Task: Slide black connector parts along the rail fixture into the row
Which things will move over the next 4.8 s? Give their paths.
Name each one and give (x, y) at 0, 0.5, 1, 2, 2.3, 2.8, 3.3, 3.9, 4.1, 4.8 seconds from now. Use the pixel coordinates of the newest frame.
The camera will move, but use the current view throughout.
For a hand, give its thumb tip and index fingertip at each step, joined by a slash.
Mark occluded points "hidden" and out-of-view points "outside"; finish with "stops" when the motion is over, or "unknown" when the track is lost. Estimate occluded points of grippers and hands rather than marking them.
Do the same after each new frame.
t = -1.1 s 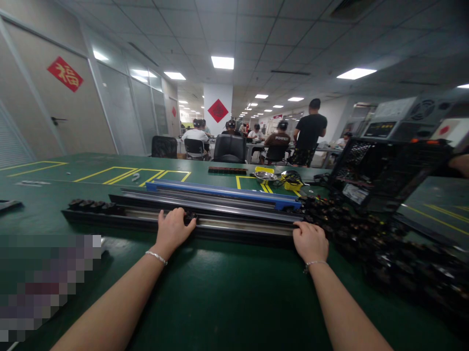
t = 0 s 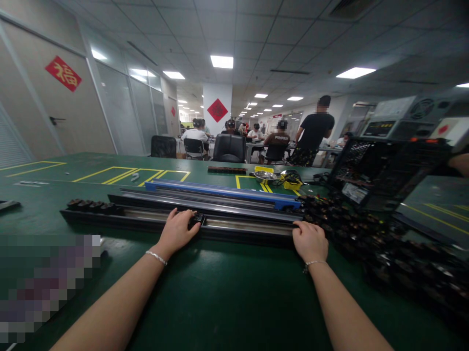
black connector part: (198, 218) (201, 219) (206, 220) (211, 220) (213, 221) (216, 222) (218, 221) (220, 222) (221, 222) (224, 222)
left hand: (198, 223)/(196, 217) (201, 224)/(199, 218) (205, 226)/(204, 219) (211, 229)/(209, 219) (212, 230)/(211, 217) (212, 232)/(213, 218) (212, 230)/(213, 219) (212, 232)/(216, 220) stops

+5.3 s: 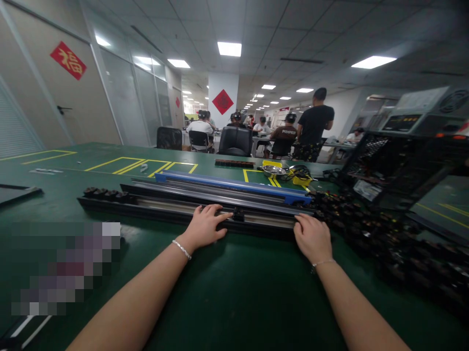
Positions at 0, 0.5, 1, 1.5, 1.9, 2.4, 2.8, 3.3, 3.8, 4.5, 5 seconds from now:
black connector part: (239, 214) (239, 215) (240, 215) (241, 215) (244, 215) (245, 215) (245, 215) (246, 216) stops
right hand: (299, 224)/(294, 218) (236, 215)/(238, 207) (236, 215)/(238, 209) (237, 216)/(238, 209) (241, 216)/(241, 210) (241, 216)/(242, 210) (242, 216)/(242, 210) (244, 216)/(244, 211) stops

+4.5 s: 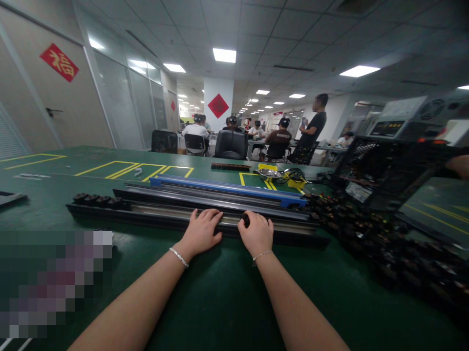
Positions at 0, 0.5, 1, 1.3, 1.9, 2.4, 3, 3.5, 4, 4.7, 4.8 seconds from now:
black connector part: (246, 219) (246, 220) (249, 220) (249, 219) (250, 220) (253, 220) (255, 220) (259, 220) stops
right hand: (243, 220)/(244, 216) (244, 220)/(244, 215) (246, 220)/(246, 216) (246, 220)/(246, 217) (247, 220)/(247, 216) (251, 220)/(250, 216) (253, 221)/(252, 217) (257, 221)/(257, 217) stops

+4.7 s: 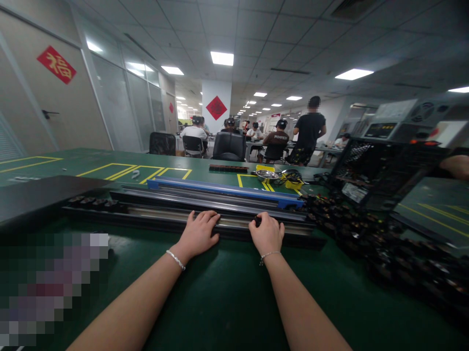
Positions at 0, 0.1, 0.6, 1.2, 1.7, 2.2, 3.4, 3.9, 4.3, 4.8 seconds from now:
black connector part: (259, 221) (259, 221) (262, 222) (265, 223) (267, 223) (270, 223) (273, 223) (275, 223) (278, 223) (281, 224)
right hand: (255, 221)/(257, 219) (255, 221)/(257, 219) (259, 222)/(261, 220) (262, 223)/(263, 220) (264, 223)/(265, 221) (267, 223)/(267, 221) (270, 225)/(275, 221) (271, 225)/(279, 220) (274, 225)/(281, 219) (277, 226)/(284, 221)

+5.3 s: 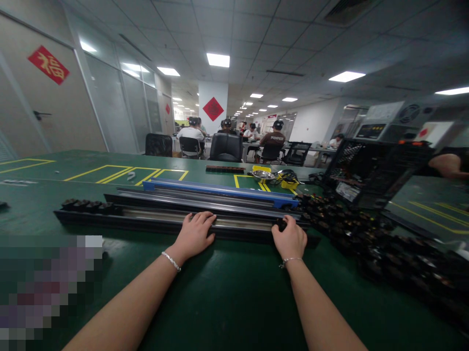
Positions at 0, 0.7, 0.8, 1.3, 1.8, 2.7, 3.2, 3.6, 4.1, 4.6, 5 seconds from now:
black connector part: (281, 224) (284, 225) (286, 225) (288, 225) (290, 225) (295, 226) (298, 226) (302, 227) (304, 227) (307, 228) (309, 228)
right hand: (278, 226)/(285, 218) (281, 227)/(287, 218) (283, 227)/(288, 218) (285, 228)/(290, 218) (287, 228)/(293, 218) (289, 227)/(298, 220) (290, 226)/(300, 223) (295, 227)/(304, 223) (297, 227)/(305, 223) (300, 228)/(308, 223) (301, 228)/(310, 224)

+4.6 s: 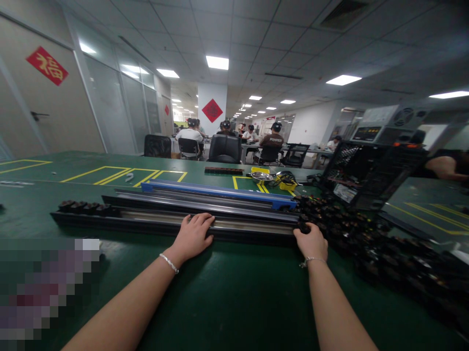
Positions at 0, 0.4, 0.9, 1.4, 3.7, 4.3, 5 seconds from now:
black connector part: (305, 229) (307, 229) (310, 230) (312, 230) (353, 238) hidden hidden
left hand: (211, 235)/(215, 218) (211, 235)/(215, 218) (210, 235)/(215, 218) (211, 235)/(215, 218) (214, 234)/(215, 218) (128, 202)/(119, 192) (119, 211)/(115, 205)
right hand: (298, 229)/(305, 224) (299, 229)/(307, 225) (301, 229)/(311, 226) (304, 230)/(313, 227) (347, 240)/(356, 232) (307, 232)/(305, 223) (308, 232)/(306, 223)

